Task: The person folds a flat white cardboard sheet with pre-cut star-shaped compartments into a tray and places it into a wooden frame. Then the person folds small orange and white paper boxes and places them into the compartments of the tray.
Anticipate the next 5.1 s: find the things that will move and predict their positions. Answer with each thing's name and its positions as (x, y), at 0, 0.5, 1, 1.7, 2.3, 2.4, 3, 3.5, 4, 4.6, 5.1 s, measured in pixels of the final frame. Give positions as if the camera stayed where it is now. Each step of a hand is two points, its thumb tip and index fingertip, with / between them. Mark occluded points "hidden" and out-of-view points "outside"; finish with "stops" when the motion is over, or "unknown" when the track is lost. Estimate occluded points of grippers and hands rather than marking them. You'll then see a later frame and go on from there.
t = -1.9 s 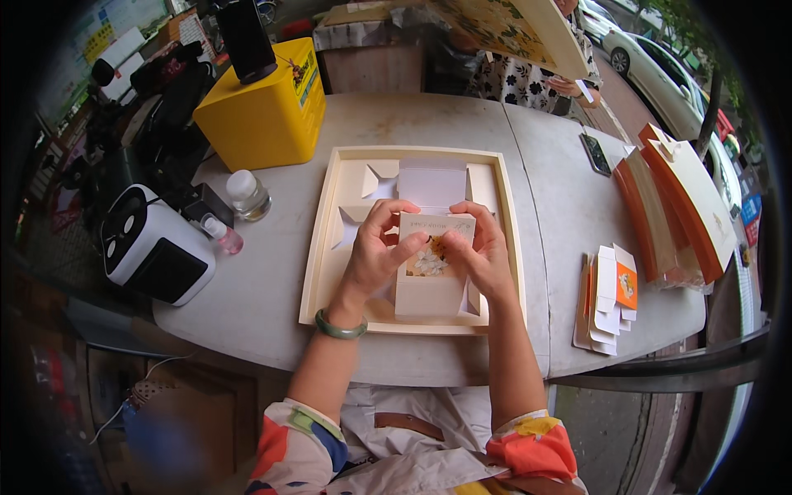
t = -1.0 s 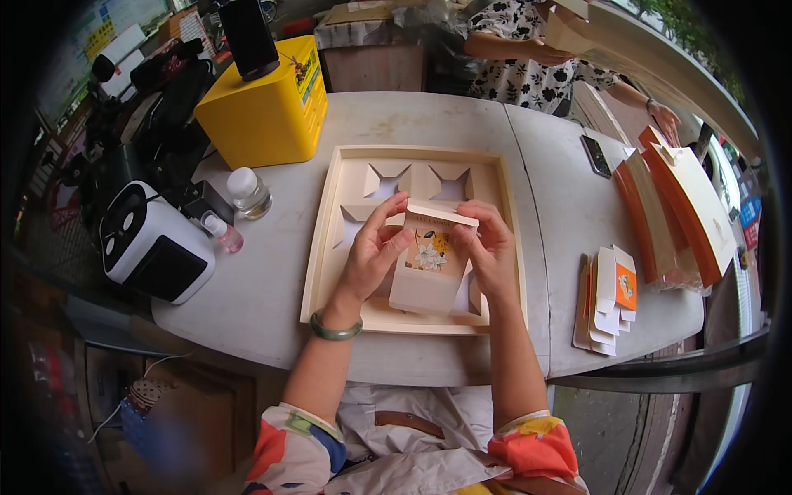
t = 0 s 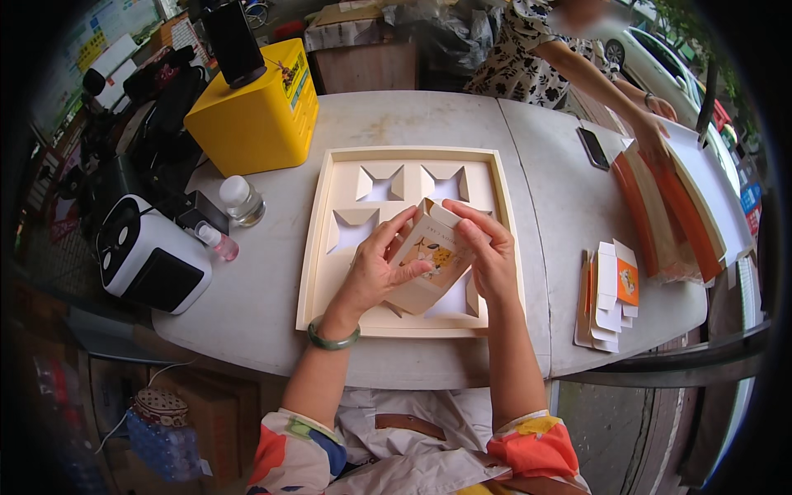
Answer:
small orange and white paper box: (432, 254) (427, 257) (427, 254) (424, 228) (421, 246) (420, 247) (421, 253) stops
left hand: (431, 267)/(414, 212) (421, 251)/(410, 210) (416, 241)/(408, 206) (363, 214)/(394, 222) (409, 248)/(393, 200) (410, 250)/(395, 203) (412, 251)/(392, 197) (411, 253)/(401, 230) (413, 251)/(400, 210) (415, 247)/(407, 210) (427, 258)/(409, 213)
right hand: (461, 223)/(449, 207) (446, 234)/(437, 214) (446, 230)/(442, 201) (426, 260)/(441, 209) (425, 256)/(451, 193) (425, 256)/(450, 192) (425, 259)/(437, 207) (426, 262)/(440, 237) (426, 261)/(438, 224) (429, 251)/(432, 233) (447, 228)/(435, 217)

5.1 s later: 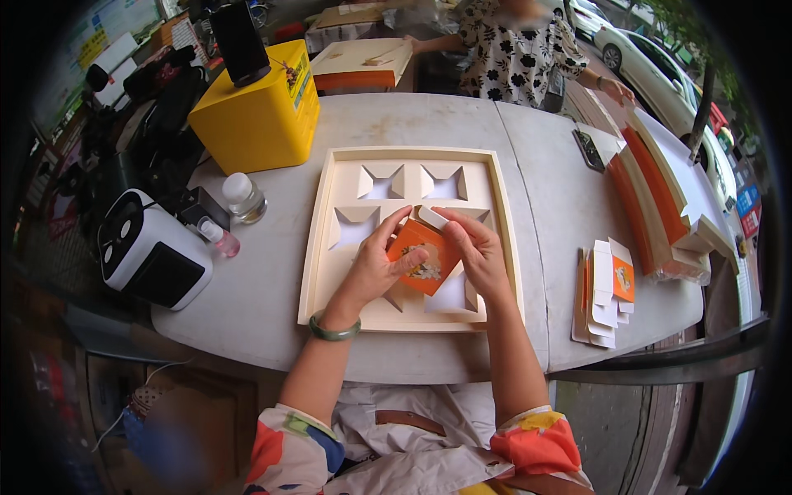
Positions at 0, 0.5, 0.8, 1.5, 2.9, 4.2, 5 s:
small orange and white paper box: (423, 254) (420, 254) (417, 252) (415, 255) (430, 222) (429, 247) (355, 187)
cream compartment tray in wooden frame: (410, 239) (410, 239) (410, 239) (410, 239) (410, 239) (410, 239) (392, 267)
left hand: (427, 253)/(409, 210) (426, 252)/(405, 208) (424, 249)/(404, 206) (418, 243)/(399, 209) (388, 231)/(404, 234) (425, 284)/(406, 216) (363, 203)/(322, 175)
right hand: (447, 224)/(435, 213) (438, 233)/(429, 213) (429, 243)/(421, 217) (423, 247)/(417, 215) (445, 230)/(453, 204) (452, 239)/(449, 212) (478, 264)/(495, 237)

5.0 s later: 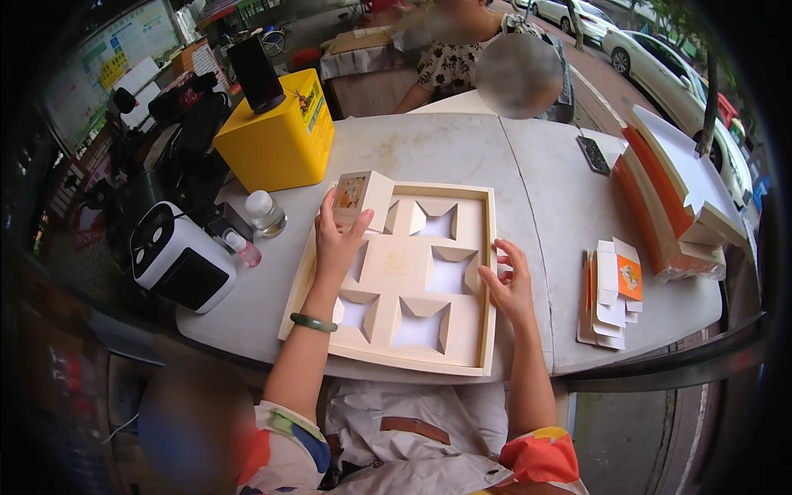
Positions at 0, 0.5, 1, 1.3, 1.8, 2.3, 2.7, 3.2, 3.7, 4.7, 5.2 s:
small orange and white paper box: (363, 200) (377, 203) (374, 204) (375, 206) stops
left hand: (369, 214)/(333, 191) (391, 219)/(364, 186) (389, 222)/(364, 194) (392, 224)/(365, 192) (395, 225)/(365, 192) (395, 214)/(366, 182) (395, 214)/(368, 185) (395, 215)/(369, 185) (395, 217)/(368, 186) (412, 230)/(386, 188) (405, 245)/(388, 201)
right hand: (480, 268)/(495, 242) (480, 274)/(489, 250) (481, 277)/(489, 251) (482, 277)/(490, 252) (485, 278)/(490, 254) (484, 279)/(488, 253) (485, 279)/(489, 254) (486, 278)/(490, 253) (485, 280)/(489, 255) (484, 278)/(489, 253) (594, 273)/(614, 259)

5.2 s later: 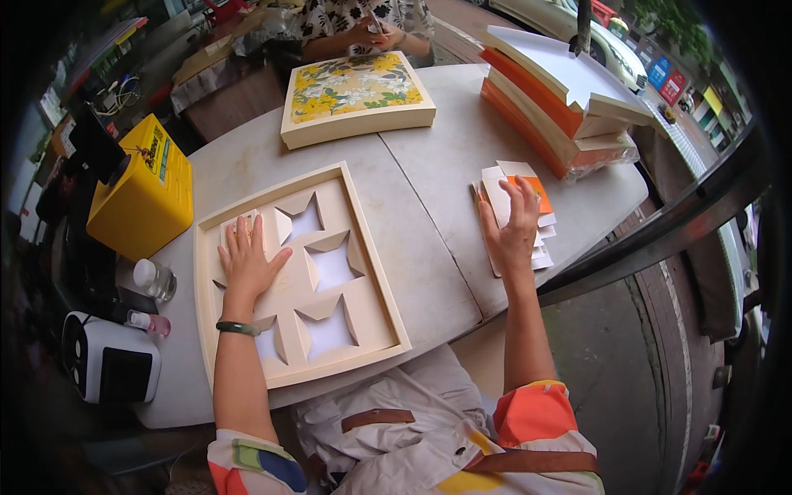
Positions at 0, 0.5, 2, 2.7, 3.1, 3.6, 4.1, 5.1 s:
small orange and white paper box: (247, 231) (241, 236) (204, 248) stops
small orange and white paper box: (525, 198) (537, 198) (294, 241) (282, 258) (281, 254) (277, 253) (286, 274) (290, 262)
left hand: (287, 253)/(255, 218) (293, 249)/(260, 214) (282, 241)/(253, 231) (257, 245)/(268, 239) (249, 241)/(265, 233) (229, 243)/(248, 226) (260, 254)/(288, 244) (270, 256)/(244, 216)
right hand: (486, 204)/(503, 182) (547, 191)/(555, 181) (302, 223)/(291, 205) (306, 221)/(296, 238) (298, 225)/(299, 216) (286, 255)/(290, 213) (293, 271)/(276, 240) (292, 246)/(301, 197)

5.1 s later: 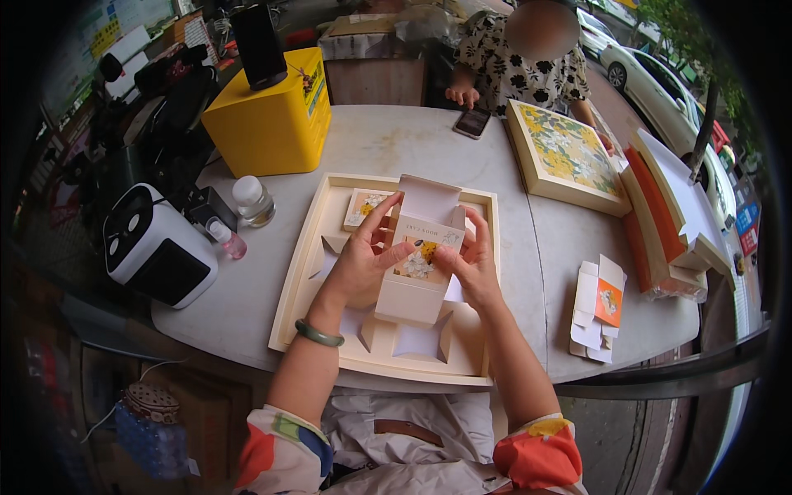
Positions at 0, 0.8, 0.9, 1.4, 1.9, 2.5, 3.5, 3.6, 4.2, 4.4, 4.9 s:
small orange and white paper box: (421, 260) (420, 275) (418, 276) (416, 278) (419, 273) (416, 276) (407, 289) (407, 288) (425, 255) (424, 244) (428, 244)
left hand: (415, 247)/(398, 196) (415, 268)/(413, 222) (414, 268)/(411, 229) (412, 262)/(407, 243) (410, 248)/(405, 215) (403, 257)/(404, 224) (414, 246)/(416, 235) (415, 247)/(416, 236) (438, 280)/(410, 210) (431, 278)/(400, 208) (431, 277)/(406, 210)
right hand: (436, 248)/(456, 208) (428, 260)/(438, 220) (426, 262)/(436, 222) (429, 261)/(433, 252) (441, 245)/(445, 215) (434, 257)/(440, 223) (434, 258)/(429, 247) (434, 257)/(429, 247) (444, 242)/(441, 220) (448, 242)/(446, 218) (456, 238)/(449, 215)

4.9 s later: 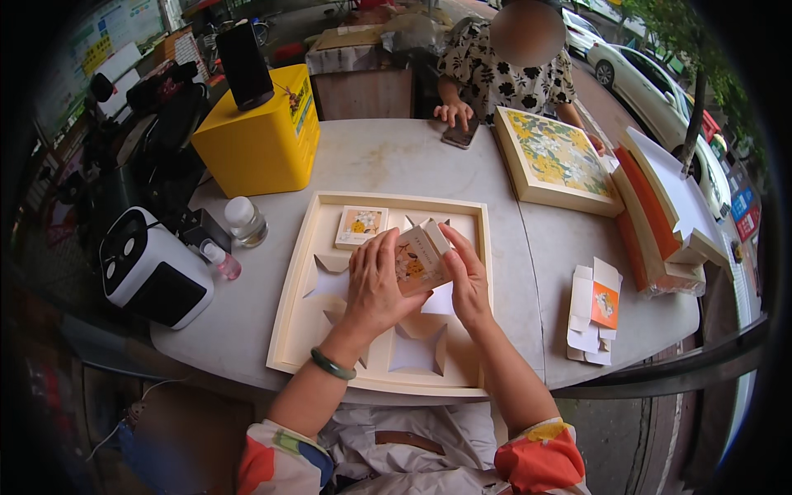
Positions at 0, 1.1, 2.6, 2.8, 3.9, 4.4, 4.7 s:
small orange and white paper box: (420, 259) (418, 260) (420, 260) (419, 262) (418, 273) (417, 279) (414, 284)
left hand: (424, 291)/(396, 226) (430, 286)/(395, 226) (415, 268)/(391, 215) (416, 270)/(392, 217) (412, 270)/(397, 247) (401, 256)/(398, 238) (404, 263)/(400, 240)
right hand: (447, 252)/(439, 229) (420, 270)/(432, 228) (436, 260)/(455, 217) (436, 261)/(451, 217) (430, 266)/(437, 242) (451, 247)/(441, 236) (441, 257)/(434, 243)

